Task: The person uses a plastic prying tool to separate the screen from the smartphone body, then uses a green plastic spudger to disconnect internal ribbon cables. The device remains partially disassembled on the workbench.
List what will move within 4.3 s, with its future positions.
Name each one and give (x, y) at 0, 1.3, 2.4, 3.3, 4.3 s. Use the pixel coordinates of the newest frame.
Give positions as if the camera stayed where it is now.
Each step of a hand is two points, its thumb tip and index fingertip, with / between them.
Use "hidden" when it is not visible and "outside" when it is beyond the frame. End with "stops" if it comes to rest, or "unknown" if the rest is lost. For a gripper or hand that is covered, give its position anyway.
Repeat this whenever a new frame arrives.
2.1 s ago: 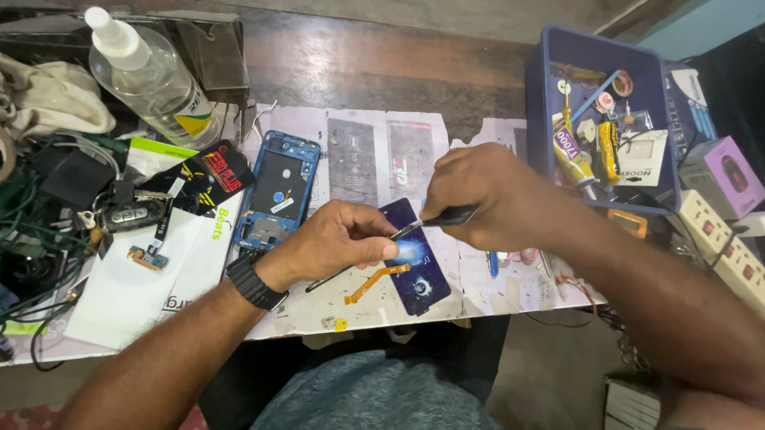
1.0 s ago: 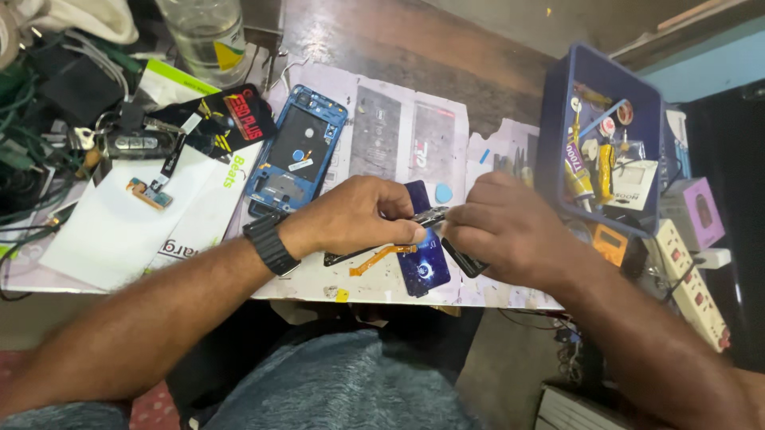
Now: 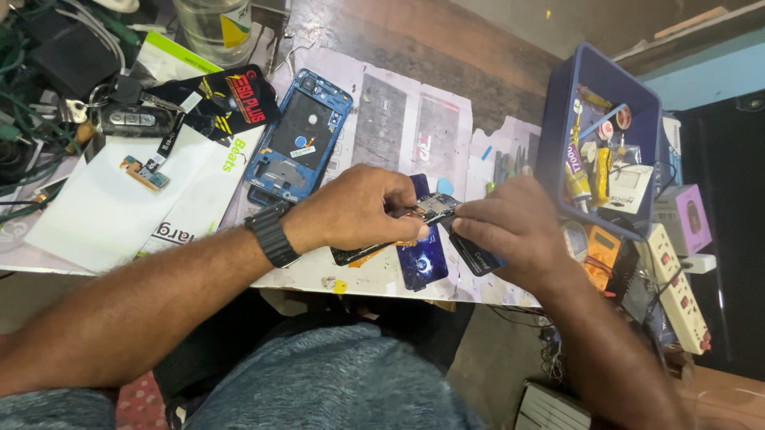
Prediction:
black smartphone screen assembly: (404, 226) (398, 213) (433, 233) (413, 216) (401, 205)
small black and blue prying card: (473, 248) (455, 199) (464, 220) hidden (454, 253)
large purple plastic prying sheet: (420, 239) (419, 234) (452, 214) (443, 221) (436, 222)
left hand: (421, 235)/(405, 219) (413, 211)/(409, 189) (417, 235)/(426, 233) (434, 231)/(446, 212) (432, 224)/(443, 216)
right hand: (464, 241)/(457, 223) (413, 263)/(447, 255) (450, 245)/(464, 235) (443, 238)/(447, 229) (438, 242)/(446, 224)

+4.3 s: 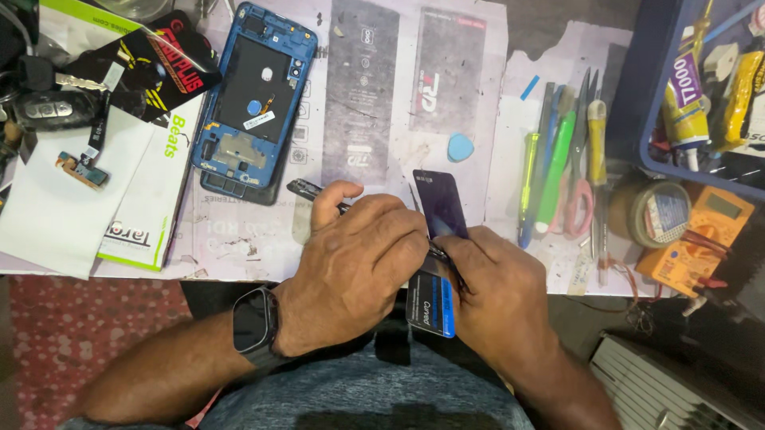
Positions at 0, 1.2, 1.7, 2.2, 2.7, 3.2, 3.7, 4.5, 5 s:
large purple plastic prying sheet: (442, 221) (568, 316) (575, 289) (584, 276) (549, 279) (571, 323) (545, 312) (468, 263) (575, 290)
right hand: (429, 264)/(440, 241) (523, 298)/(566, 263) (576, 303)/(558, 211) (584, 291)/(560, 253) (512, 277)/(537, 267) (543, 300)/(535, 269) (555, 294)/(537, 250) (494, 294)/(475, 261) (523, 281)/(570, 262)

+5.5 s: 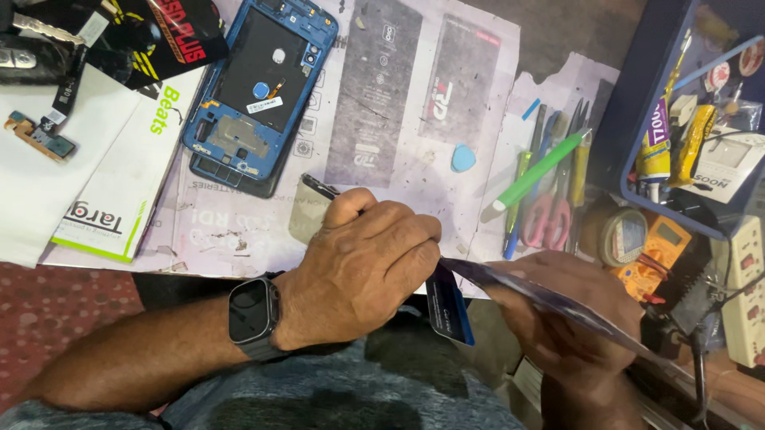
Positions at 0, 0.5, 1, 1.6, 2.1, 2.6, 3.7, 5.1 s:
black smartphone screen assembly: (375, 221) (374, 222) (371, 227) (372, 225) (359, 216) (358, 224) (360, 224) (371, 228)
small black and blue prying card: (448, 306) (453, 300) (444, 290) (442, 289) (435, 290) (427, 290) (436, 294) (426, 266)
large purple plastic prying sheet: (562, 311) (539, 353) (523, 360) (515, 344) (488, 330) (494, 305) (457, 276) (424, 240)
left hand: (422, 261)/(431, 252) (416, 263)/(429, 251) (405, 252)/(407, 237) (362, 235)/(378, 217) (366, 235)/(377, 214) (356, 235)/(369, 215) (359, 235)/(366, 217) (364, 235)/(362, 224)
right hand: (486, 288)/(517, 271) (486, 320)/(475, 262) (485, 340)/(471, 267) (473, 310)/(470, 258) (458, 300)/(449, 245) (464, 283)/(464, 250) (474, 293)/(461, 259) (461, 285)/(445, 248)

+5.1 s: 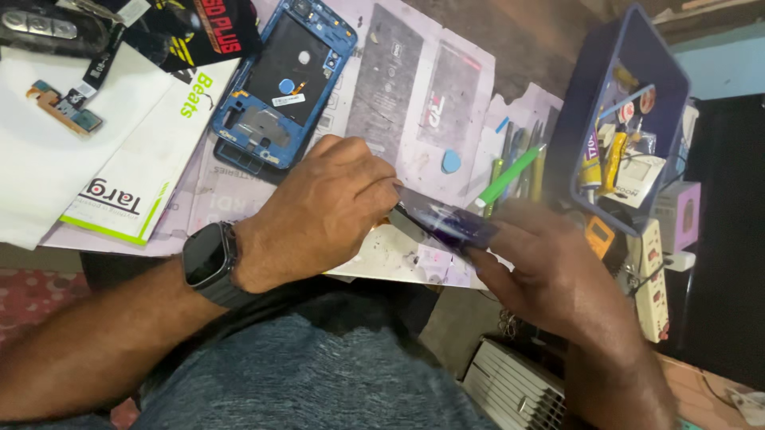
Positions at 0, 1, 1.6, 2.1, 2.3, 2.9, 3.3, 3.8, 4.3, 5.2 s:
black smartphone screen assembly: (397, 205) (461, 256) (448, 183) (441, 191) (435, 190) (434, 193) (427, 172) (451, 168) (415, 167) (452, 175)
small black and blue prying card: (445, 236) hidden (480, 142) (479, 138) (521, 147) (571, 142) (516, 204) (493, 205) (470, 205) (470, 205)
large purple plastic prying sheet: (440, 217) (460, 259) (416, 167) (421, 154) (414, 140) (424, 141) (441, 142) (467, 181) (419, 246) (496, 253)
left hand: (389, 213)/(391, 201) (417, 238)/(458, 222) (471, 159)/(490, 174) (469, 162)/(493, 176) (464, 154)/(482, 179) (464, 150)/(482, 189) (444, 134)/(462, 163) (455, 124)/(472, 117) (428, 77)/(456, 125) (458, 241)/(478, 56)
right hand: (470, 256)/(460, 222) (542, 254)/(556, 238) (537, 209)/(594, 174) (554, 157)/(575, 109) (528, 177)/(555, 119) (551, 139)/(582, 119) (508, 196)/(520, 169) (387, 259)/(514, 192) (414, 241)/(444, 231) (485, 233)/(481, 233)

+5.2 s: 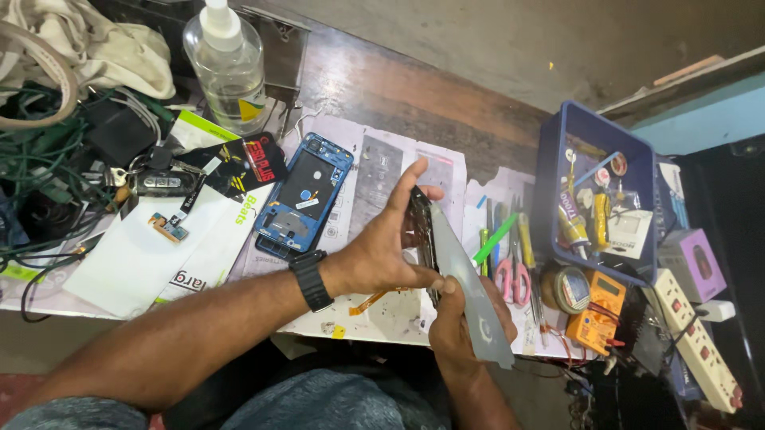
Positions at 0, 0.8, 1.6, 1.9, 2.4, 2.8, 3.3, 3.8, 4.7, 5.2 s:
black smartphone screen assembly: (422, 239) (424, 244) (418, 247) (418, 247) (413, 243) (410, 243) (419, 254) (420, 248) stops
large purple plastic prying sheet: (469, 293) (438, 320) (429, 331) (428, 331) (427, 329) (426, 329) (424, 321) (428, 317) (423, 317) (420, 314)
left hand: (440, 289)/(419, 162) (435, 296)/(438, 182) (436, 287)/(437, 196) (441, 286)/(436, 193) (436, 272)/(432, 190) (432, 271)/(429, 191) (436, 279)/(441, 213) (444, 285)/(428, 181) (440, 270)/(438, 195) (437, 268)/(434, 200)
right hand: (456, 278)/(454, 279) (437, 290)/(445, 292) (423, 305)/(438, 307) (417, 308)/(435, 305) (421, 307)/(438, 307) (417, 309)/(435, 306) (417, 304)/(436, 296) (421, 295)/(438, 292) (425, 301)/(434, 294) (423, 297)/(431, 290)

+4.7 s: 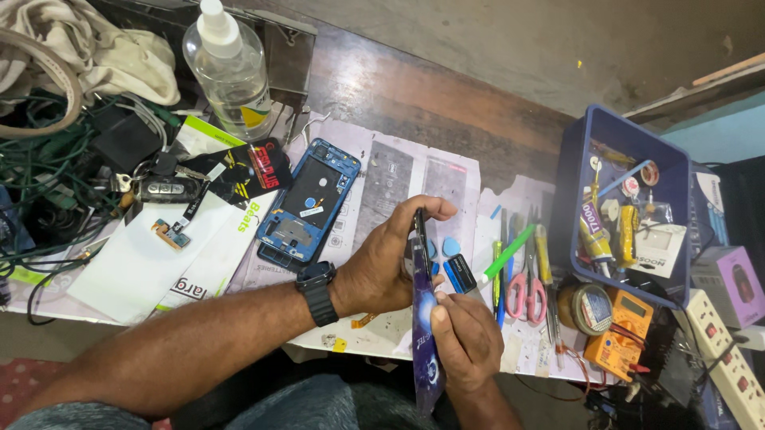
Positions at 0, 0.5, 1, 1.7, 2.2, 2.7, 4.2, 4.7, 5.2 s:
black smartphone screen assembly: (421, 253) (420, 255) (421, 255) (418, 254) (420, 254) (436, 271) (438, 259) (431, 246) (430, 226)
large purple plastic prying sheet: (424, 328) (421, 325) (421, 321) (420, 318) (435, 321) (460, 314) (451, 310) (454, 284) (465, 263)
left hand: (443, 279)/(441, 202) (441, 277)/(437, 207) (442, 281)/(437, 208) (441, 276)/(435, 206) (436, 273)/(435, 204) (430, 275)/(443, 224) (428, 271)/(433, 210) (424, 265)/(430, 199) (430, 260)/(424, 182)
right hand: (427, 311)/(436, 305) (425, 308)/(433, 301) (422, 306)/(433, 298) (420, 302)/(432, 292) (416, 292)/(439, 293) (469, 341)/(481, 326) (468, 308)/(477, 308) (464, 286)/(469, 280) (469, 285)/(473, 268)

